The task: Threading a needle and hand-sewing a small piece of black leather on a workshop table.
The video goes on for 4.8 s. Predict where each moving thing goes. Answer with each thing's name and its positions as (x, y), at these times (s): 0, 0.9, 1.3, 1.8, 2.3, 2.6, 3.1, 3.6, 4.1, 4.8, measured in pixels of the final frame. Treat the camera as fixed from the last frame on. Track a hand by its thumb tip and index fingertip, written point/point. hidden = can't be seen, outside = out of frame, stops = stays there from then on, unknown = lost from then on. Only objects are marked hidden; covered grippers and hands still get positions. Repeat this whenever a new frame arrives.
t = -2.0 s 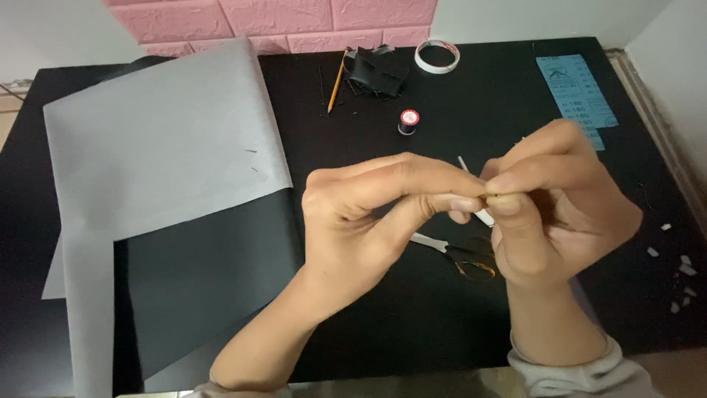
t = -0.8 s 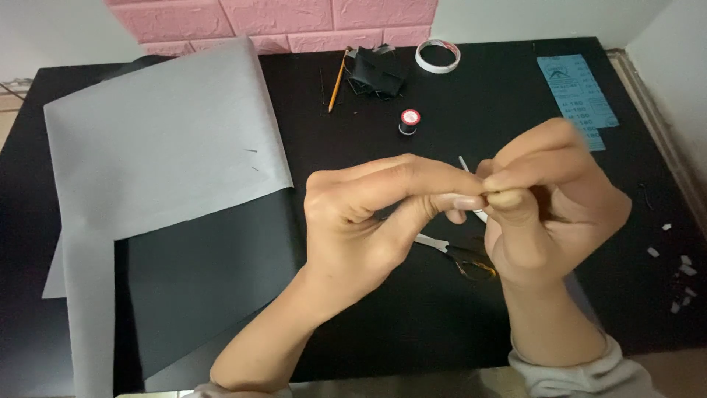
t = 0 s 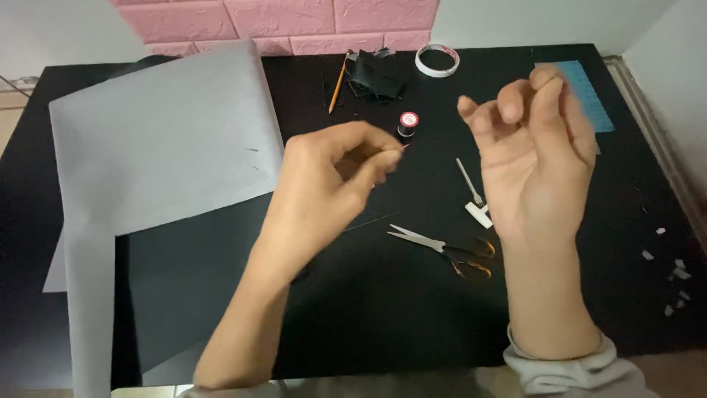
black thread spool with red top: (408, 124) (408, 133) (406, 127) (431, 100) (475, 113) (470, 139) (486, 132) (494, 121) (491, 120) (521, 119)
sewing needle with black thread: (402, 148) (328, 169) (317, 157) (238, 60) (165, 51) (122, 51) (88, 63) (37, 77) (12, 83) outside
left hand: (391, 158)/(398, 164) (321, 173)/(330, 165) (314, 157)/(315, 154) (230, 71)/(227, 75) (162, 45)/(169, 63) (124, 52)/(131, 66) (89, 63)/(101, 78) (37, 79)/(55, 99) (19, 87)/(34, 106) outside/(15, 123)
right hand: (546, 88)/(531, 99) (415, 115)/(411, 116) (422, 109)/(421, 109) (443, 92)/(435, 98) (471, 91)/(465, 94) (452, 120)/(439, 115) (474, 107)/(472, 107) (492, 96)/(482, 111) (485, 99)/(491, 105) (524, 91)/(520, 95)

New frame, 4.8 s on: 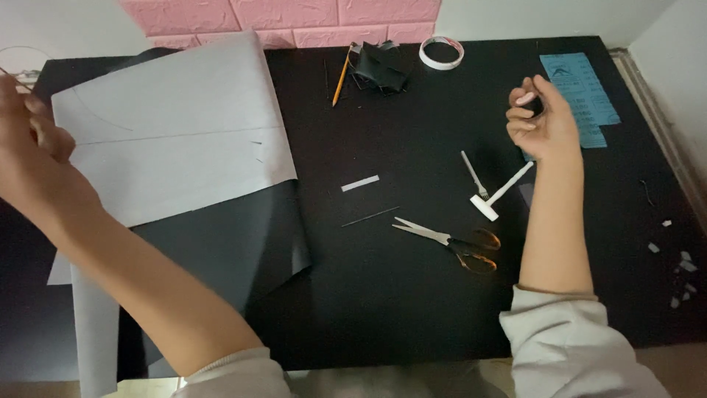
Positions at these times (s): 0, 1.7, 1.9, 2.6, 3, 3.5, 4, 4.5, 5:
black thread spool with red top: (532, 105) (438, 103) (422, 121) stops
scissors with black and amber handles: (449, 240) (449, 240) (449, 240) (447, 233) (479, 185) (438, 146) (435, 143) (455, 174) (447, 177)
sewing needle with black thread: (7, 74) hidden hidden hidden hidden hidden hidden (248, 178) (310, 172)
right hand: (534, 79)/(529, 83) (423, 103)/(445, 85) (439, 93)/(460, 82) (466, 256)/(474, 240) (473, 199)/(476, 215) (429, 142)/(453, 175) (428, 150)/(450, 176) (455, 203)/(475, 196) (450, 199)/(465, 192)

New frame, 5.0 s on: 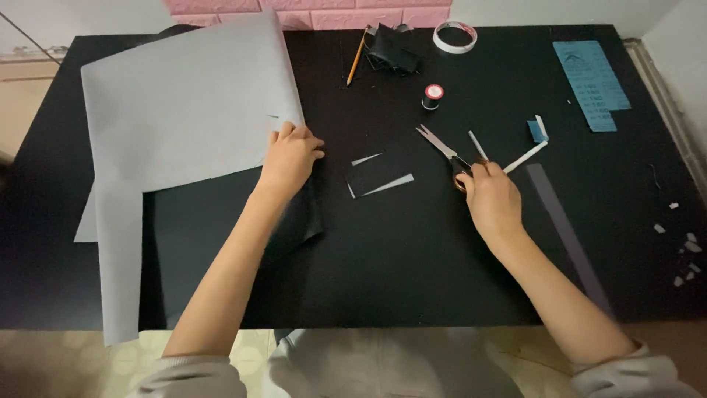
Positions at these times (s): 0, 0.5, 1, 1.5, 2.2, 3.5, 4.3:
sewing needle with black thread: (320, 149) (321, 171) (347, 155) (340, 119) (354, 134) (393, 159) (378, 149)
left hand: (319, 155)/(318, 147) (322, 176)/(315, 172) (344, 158)/(344, 156) (338, 118)/(346, 113) (351, 131)/(364, 128) (389, 162)/(395, 172) (371, 146)/(379, 161)
right hand: (456, 177)/(471, 171) (454, 158)/(467, 150) (364, 171)/(357, 132) (392, 151)/(389, 136) (369, 159)/(367, 151) (396, 166)/(396, 162) (400, 166)/(403, 162)

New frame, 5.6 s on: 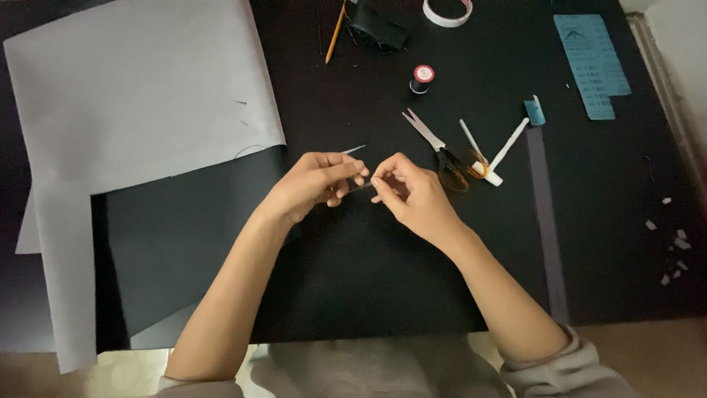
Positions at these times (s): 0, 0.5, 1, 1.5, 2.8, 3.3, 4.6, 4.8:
sewing needle with black thread: (365, 167) (363, 150) (369, 154) (381, 158) (380, 157) (380, 153) (389, 162) (387, 160)
left hand: (362, 165)/(366, 172) (360, 154)/(364, 157) (370, 152)/(374, 153) (377, 158)/(380, 155) (377, 161)/(379, 159) (374, 156)/(378, 153) (386, 168)/(391, 162) (383, 164)/(389, 160)
right hand: (376, 182)/(375, 181) (382, 175)/(382, 174) (386, 171)/(385, 170) (392, 162)/(390, 163) (392, 164)/(389, 162) (394, 164)/(392, 164) (399, 161)/(395, 161) (392, 161)/(391, 157)

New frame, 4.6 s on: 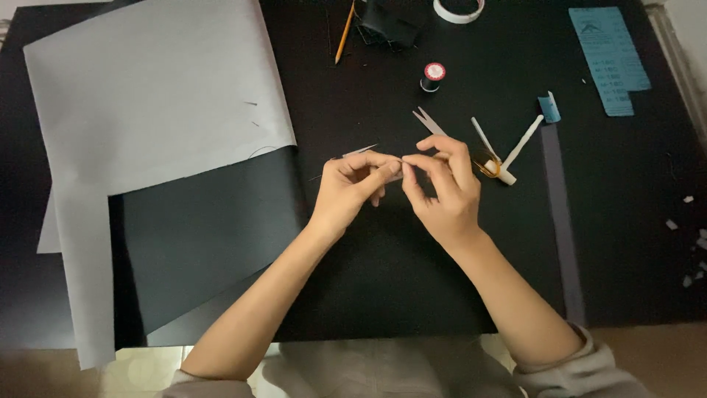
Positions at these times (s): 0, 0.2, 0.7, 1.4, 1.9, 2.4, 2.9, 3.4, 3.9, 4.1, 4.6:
sewing needle with black thread: (400, 161) (398, 160) (400, 157) (402, 163) (395, 163) (390, 164) (389, 154) (383, 155) (395, 159) (394, 162) (395, 165)
left hand: (397, 168)/(402, 161) (394, 164)/(400, 159) (396, 165)/(398, 153) (398, 162)/(397, 155) (394, 164)/(393, 158) (388, 163)/(388, 159) (384, 157)/(385, 153) (378, 155)/(377, 153) (391, 156)/(405, 155) (397, 159)/(403, 152) (394, 167)/(394, 166)
right hand: (410, 160)/(407, 161) (404, 161)/(402, 157) (407, 158)/(404, 158) (408, 157)/(400, 165) (400, 170)/(396, 160) (404, 169)/(402, 162) (416, 156)/(414, 152) (417, 154)/(416, 152) (418, 161)/(420, 157) (399, 172)/(399, 169) (413, 156)/(411, 144)

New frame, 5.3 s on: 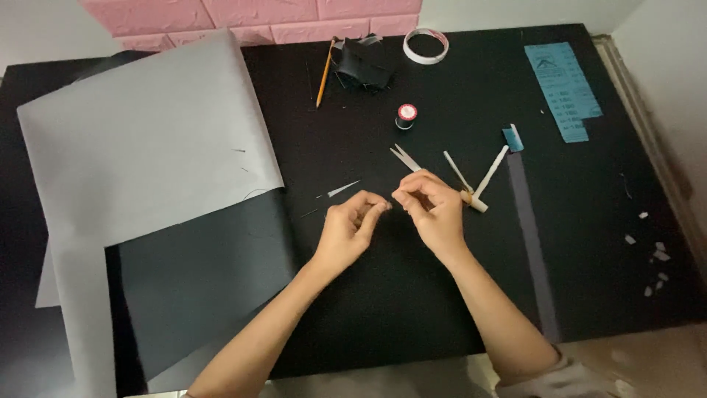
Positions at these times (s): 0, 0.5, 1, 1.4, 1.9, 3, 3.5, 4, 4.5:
scissors with black and amber handles: (418, 169) (418, 169) (427, 192) (425, 175) (371, 230) (367, 235) (367, 233) (367, 233) (374, 213)
sewing needle with black thread: (390, 205) (384, 207) (336, 188) (331, 180) (328, 192) (335, 200) stops
left hand: (381, 207)/(387, 209) (380, 212)/(380, 206) (336, 189)/(339, 186) (332, 185)/(333, 187) (328, 194)/(333, 198) (336, 204)/(335, 200) (335, 204)/(335, 199) (335, 203)/(334, 199) (333, 195)/(333, 193)
right hand: (394, 190)/(396, 196) (389, 197)/(390, 204) (436, 207)/(451, 194) (436, 196)/(446, 181) (374, 244)/(381, 255) (367, 261)/(389, 263) (366, 259)/(387, 262) (366, 257)/(385, 260) (378, 234)/(388, 239)

